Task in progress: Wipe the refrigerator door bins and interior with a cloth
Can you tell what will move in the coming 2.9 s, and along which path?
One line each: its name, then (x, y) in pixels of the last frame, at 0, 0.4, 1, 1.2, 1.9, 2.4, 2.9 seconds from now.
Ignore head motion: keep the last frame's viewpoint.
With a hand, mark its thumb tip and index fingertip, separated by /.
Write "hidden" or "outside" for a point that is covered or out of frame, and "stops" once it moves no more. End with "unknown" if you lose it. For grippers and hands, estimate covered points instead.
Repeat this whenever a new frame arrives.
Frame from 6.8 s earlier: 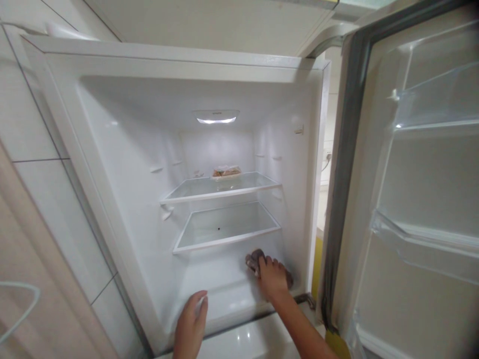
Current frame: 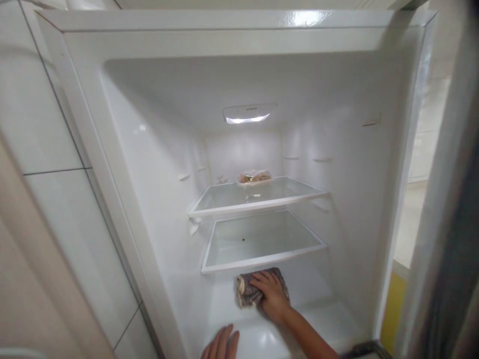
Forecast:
gray-brown cleaning cloth: (259, 288) (249, 256) (233, 272) (235, 296) (320, 305) (233, 327) (254, 346)
right hand: (265, 301)/(248, 284) (246, 262)/(240, 253) (227, 282)/(219, 274) (229, 318)/(219, 308) (322, 320)/(309, 292) (226, 339)/(217, 324) outside

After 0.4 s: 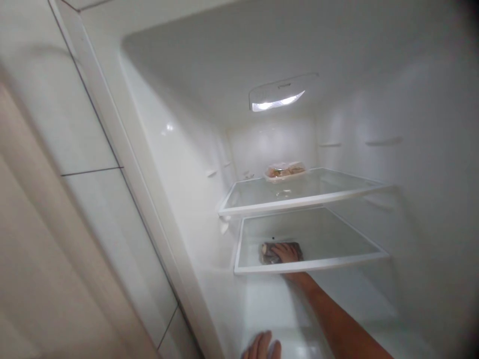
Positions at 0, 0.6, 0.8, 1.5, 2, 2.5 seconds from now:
gray-brown cleaning cloth: (281, 254) (265, 270) (270, 298) (378, 323) (271, 332) outside
right hand: (278, 260)/(271, 251) (259, 281)/(250, 271) (265, 321)/(253, 308) (384, 343)/(361, 305) (264, 344)/(253, 325) outside

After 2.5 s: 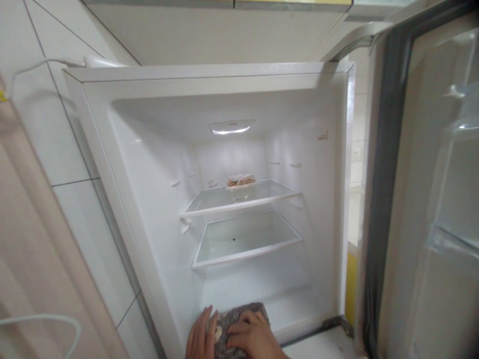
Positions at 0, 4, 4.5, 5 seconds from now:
gray-brown cleaning cloth: (240, 329) (212, 275) (213, 296) (201, 305)
right hand: (230, 358)/(224, 353) (210, 268)/(211, 264) (218, 304)/(218, 286) (207, 316)/(205, 307)

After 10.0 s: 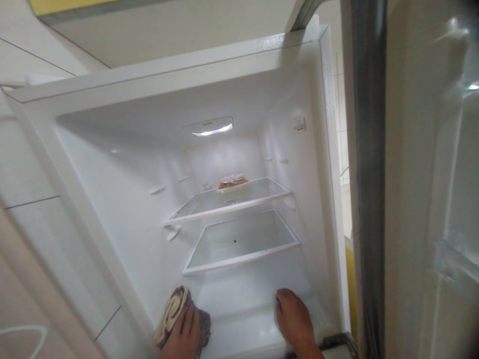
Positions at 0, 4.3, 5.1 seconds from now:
gray-brown cleaning cloth: (182, 321) (311, 280) (289, 245)
left hand: (193, 345)/(200, 324) (314, 298)/(313, 287) (231, 327)/(232, 314)
right hand: (284, 302)/(275, 295) (291, 316)/(280, 296) (287, 257)/(281, 249)

